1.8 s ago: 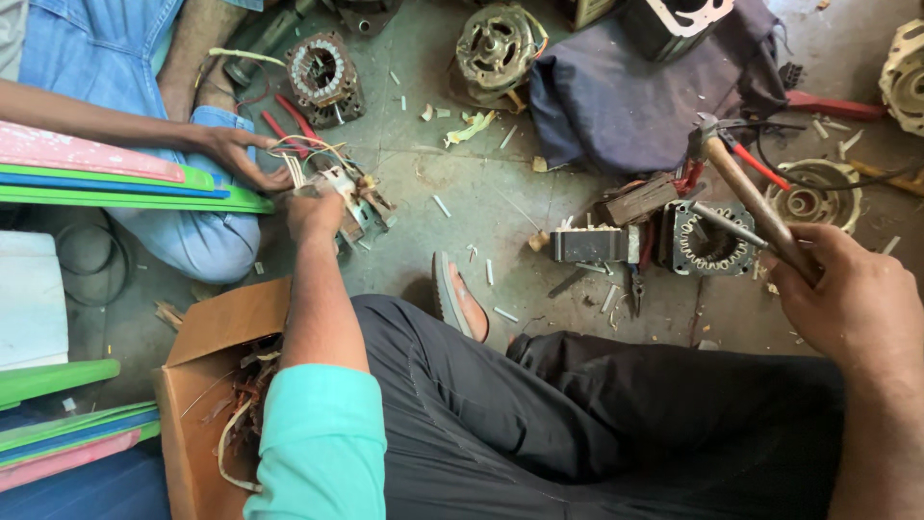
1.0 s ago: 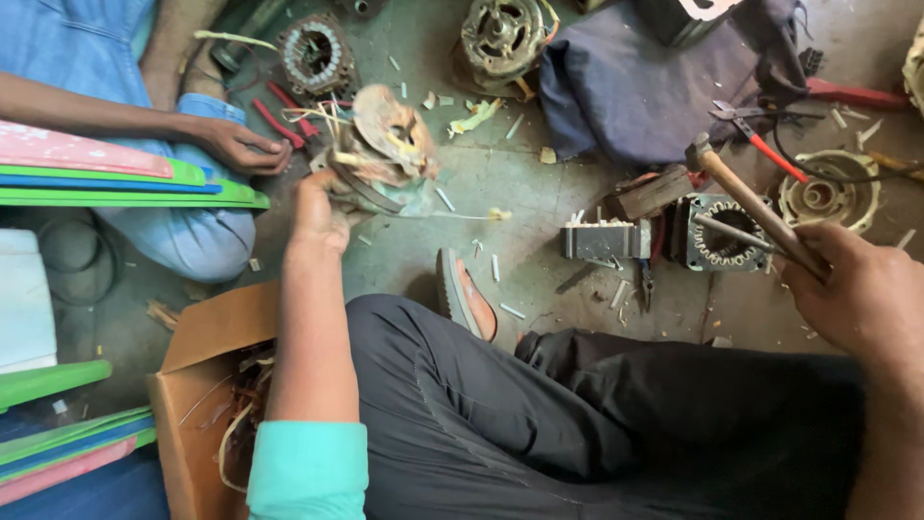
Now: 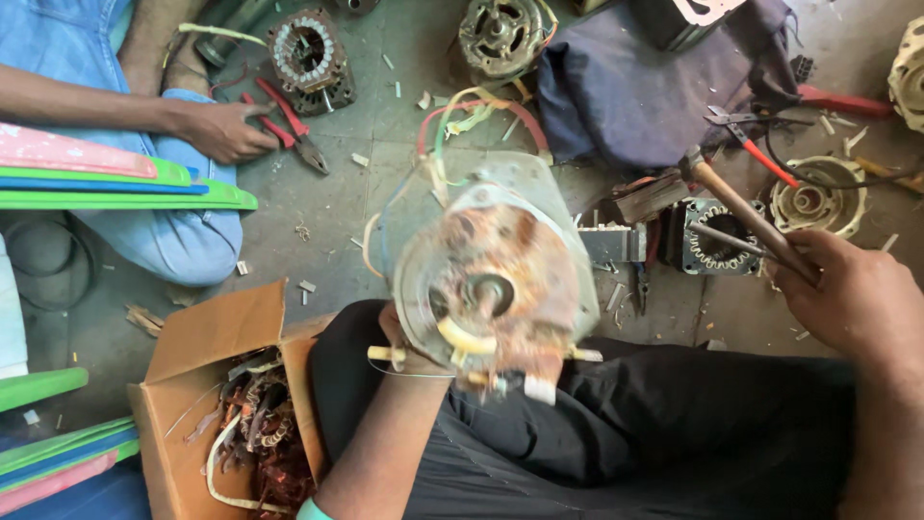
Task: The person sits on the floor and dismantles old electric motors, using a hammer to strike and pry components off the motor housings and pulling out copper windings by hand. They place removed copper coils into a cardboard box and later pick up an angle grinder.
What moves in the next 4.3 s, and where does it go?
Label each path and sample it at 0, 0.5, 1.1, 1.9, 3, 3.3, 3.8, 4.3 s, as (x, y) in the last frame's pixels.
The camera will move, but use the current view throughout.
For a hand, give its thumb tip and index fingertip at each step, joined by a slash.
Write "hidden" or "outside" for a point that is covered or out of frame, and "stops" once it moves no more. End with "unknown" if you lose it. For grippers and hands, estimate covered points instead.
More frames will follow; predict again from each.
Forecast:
rusty electric motor with loose wires: (491, 282) (537, 292) (519, 262) (524, 269) (525, 268) (508, 251) stops
thin steel punch: (728, 240) (731, 239) (729, 240) (728, 243) (722, 244) (720, 245) (711, 261) (707, 264)
left hand: (428, 290)/(442, 253) (476, 322)/(478, 298) (464, 299)/(462, 226) (488, 293)/(461, 216) (483, 279)/(458, 214) (466, 268)/(440, 212) (462, 267)/(435, 217) (468, 270)/(442, 219)
right hand: (768, 265)/(791, 243) (771, 266)/(795, 242) (769, 269)/(791, 240) (771, 274)/(792, 243) (767, 279)/(781, 250) (764, 282)/(775, 254) (761, 290)/(763, 264) (746, 294)/(758, 267)

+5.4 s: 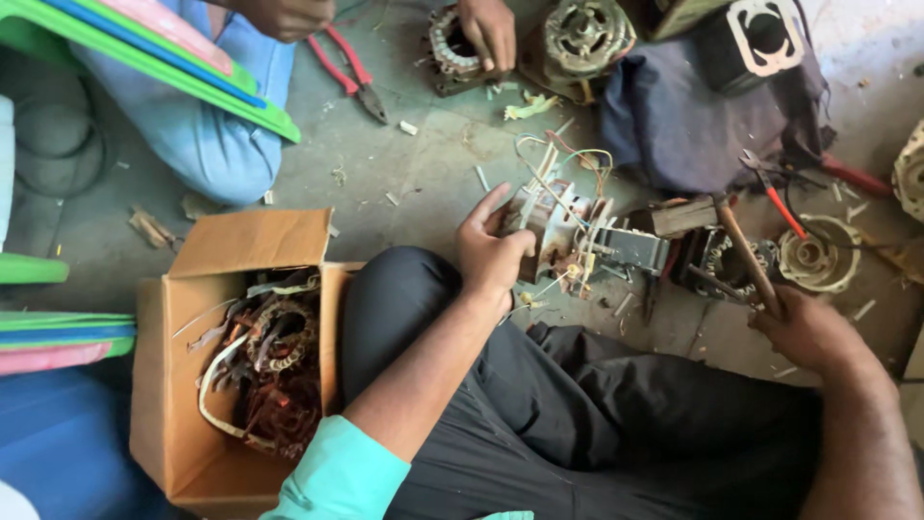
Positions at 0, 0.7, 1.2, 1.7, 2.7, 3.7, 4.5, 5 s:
rusty electric motor with loose wires: (556, 234) (568, 228) (580, 250) (585, 264) (517, 223) (655, 97) (789, 159) (789, 159)
wooden-handled hammer: (744, 253) (730, 246) (718, 240) stops
laminated steel core with copper coil: (683, 215) (683, 215) (683, 215) (683, 215) (675, 218) (707, 219) (643, 332) (628, 325)
left hand: (527, 238)/(510, 187) (538, 230)/(517, 190) (551, 250)/(536, 205) (558, 274)/(557, 209) (485, 223)/(479, 178) (620, 95)/(620, 40) (651, 303)/(678, 294) (620, 291)/(646, 279)

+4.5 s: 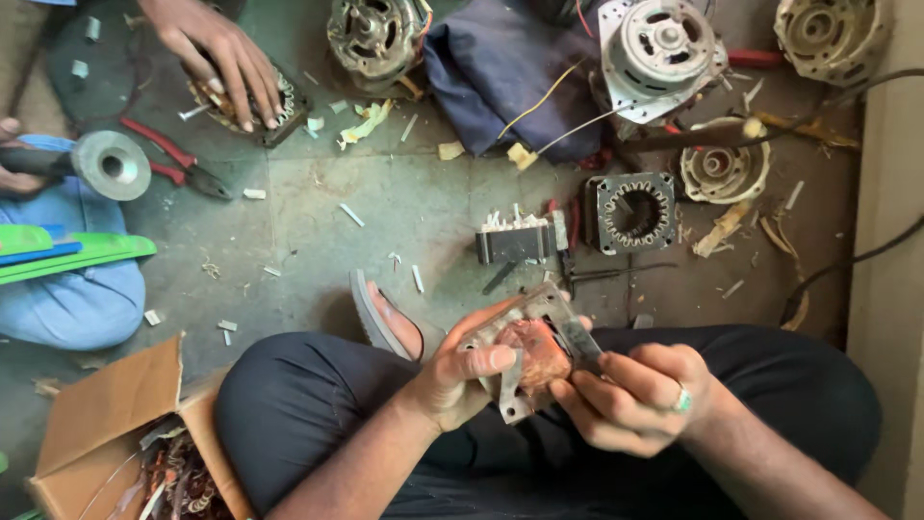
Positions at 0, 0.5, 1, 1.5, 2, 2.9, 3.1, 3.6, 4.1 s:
laminated steel core with copper coil: (531, 352) (525, 337) (520, 332) (528, 341) (518, 309) (504, 295) (489, 291) (514, 298) (509, 280)
left hand: (496, 353)/(555, 299) (490, 321)/(526, 284) (504, 318)/(523, 275) (501, 319)/(530, 277) (525, 310)/(519, 277) (487, 273)/(489, 260) (462, 268)/(476, 257) (480, 288)/(496, 260) (530, 304)/(492, 248)
right hand: (588, 361)/(560, 380) (572, 367)/(567, 291) (564, 341)/(576, 341) (561, 356)/(587, 357) (548, 351)/(516, 336) (511, 369)/(505, 363) (502, 377)/(483, 361) (505, 375)/(546, 366) (537, 334)/(554, 373)

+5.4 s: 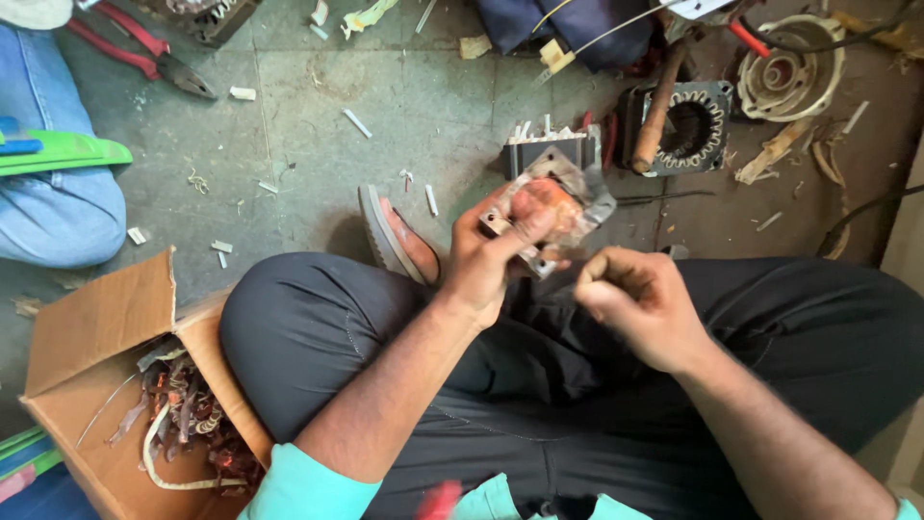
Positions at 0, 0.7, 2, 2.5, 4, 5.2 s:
laminated steel core with copper coil: (549, 211) (550, 213) (587, 281) (584, 273) (602, 223) (569, 236)
left hand: (547, 215)/(548, 183) (545, 220)/(553, 200) (554, 240)/(590, 223) (559, 243)/(585, 214) (615, 290)/(557, 155) (562, 247)/(558, 198)
right hand: (582, 290)/(593, 304) (556, 270)/(586, 242) (614, 312)/(667, 255) (577, 340)/(624, 168) (628, 242)/(601, 211) (613, 277)/(600, 199)

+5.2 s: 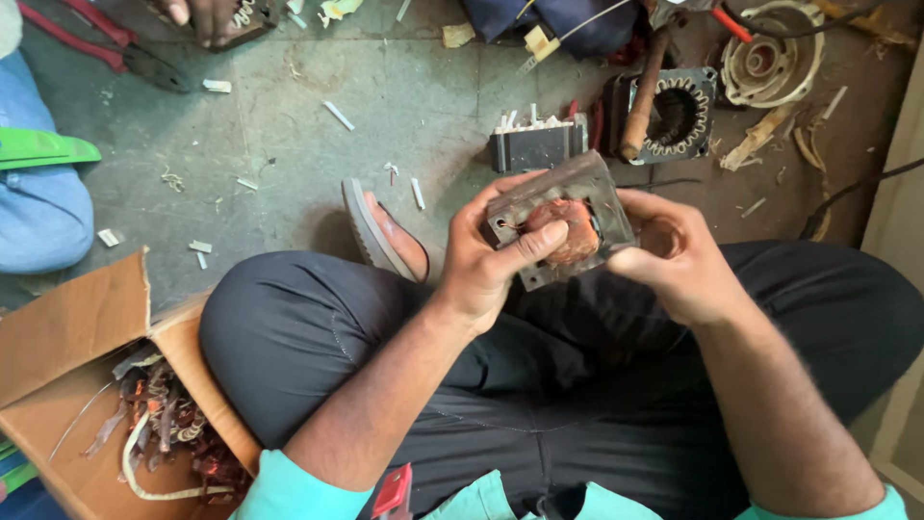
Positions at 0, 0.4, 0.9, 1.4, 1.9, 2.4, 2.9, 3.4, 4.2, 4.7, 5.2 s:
laminated steel core with copper coil: (560, 224) (563, 237) (566, 243) (559, 238) (540, 235) (467, 194) (428, 176) (412, 161) (467, 167) (494, 143) (518, 123)
left hand: (554, 235)/(548, 185) (543, 226)/(549, 194) (541, 227)/(552, 196) (523, 204)/(550, 202) (533, 210)/(528, 195) (444, 166)/(448, 160) (407, 141)/(428, 133) (395, 121)/(413, 119) (439, 135)/(450, 127) (464, 110)/(471, 109) (490, 63)/(493, 70)
right hand: (605, 264)/(590, 186) (626, 246)/(593, 182) (616, 223)/(592, 191) (606, 220)/(586, 199) (580, 225)/(572, 197) (848, 230)/(885, 172) (868, 461)/(870, 437) (719, 350)/(701, 321) (829, 416)/(796, 381) outside outside

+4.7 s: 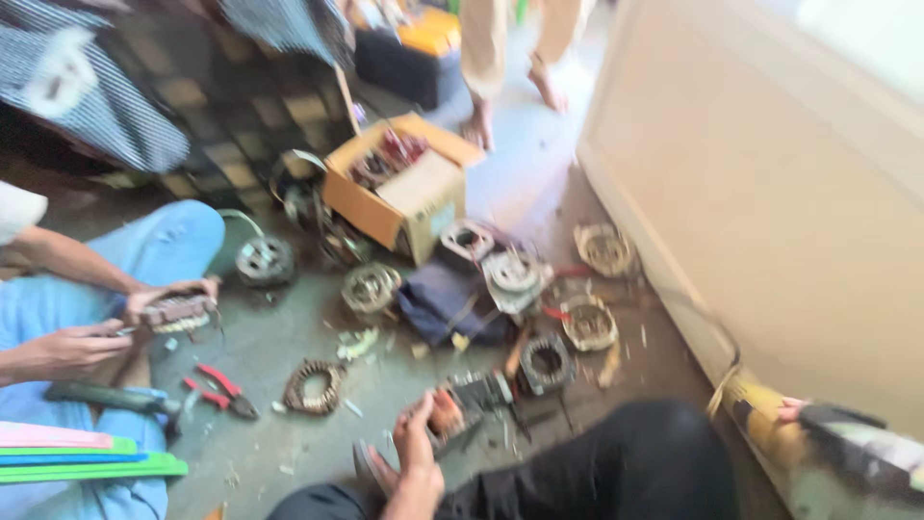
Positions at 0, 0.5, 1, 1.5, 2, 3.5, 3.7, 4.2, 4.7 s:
laminated steel core with copper coil: (449, 415) (462, 396) (455, 398) (446, 436) (449, 450) (446, 451) (455, 451) stops
yellow angle grinder: (787, 433) (777, 296) (631, 337) (619, 334) (626, 323) (643, 334) (630, 343) (569, 335) (556, 322)
left hand: (425, 397)/(430, 397) (434, 368)/(438, 372) (423, 368)/(434, 368) (426, 412)/(429, 413) (448, 427)/(437, 426) (463, 444)/(450, 424) (513, 422)/(498, 390) (571, 436)/(563, 388) (555, 445)/(573, 399)
right hand: (842, 464)/(803, 413) (881, 309)/(797, 268) (671, 310)/(630, 302) (647, 330)/(608, 331) (644, 336)/(614, 330) (630, 340)/(598, 339) (618, 339)/(590, 346) (578, 364)/(562, 372) (578, 363)/(564, 369)

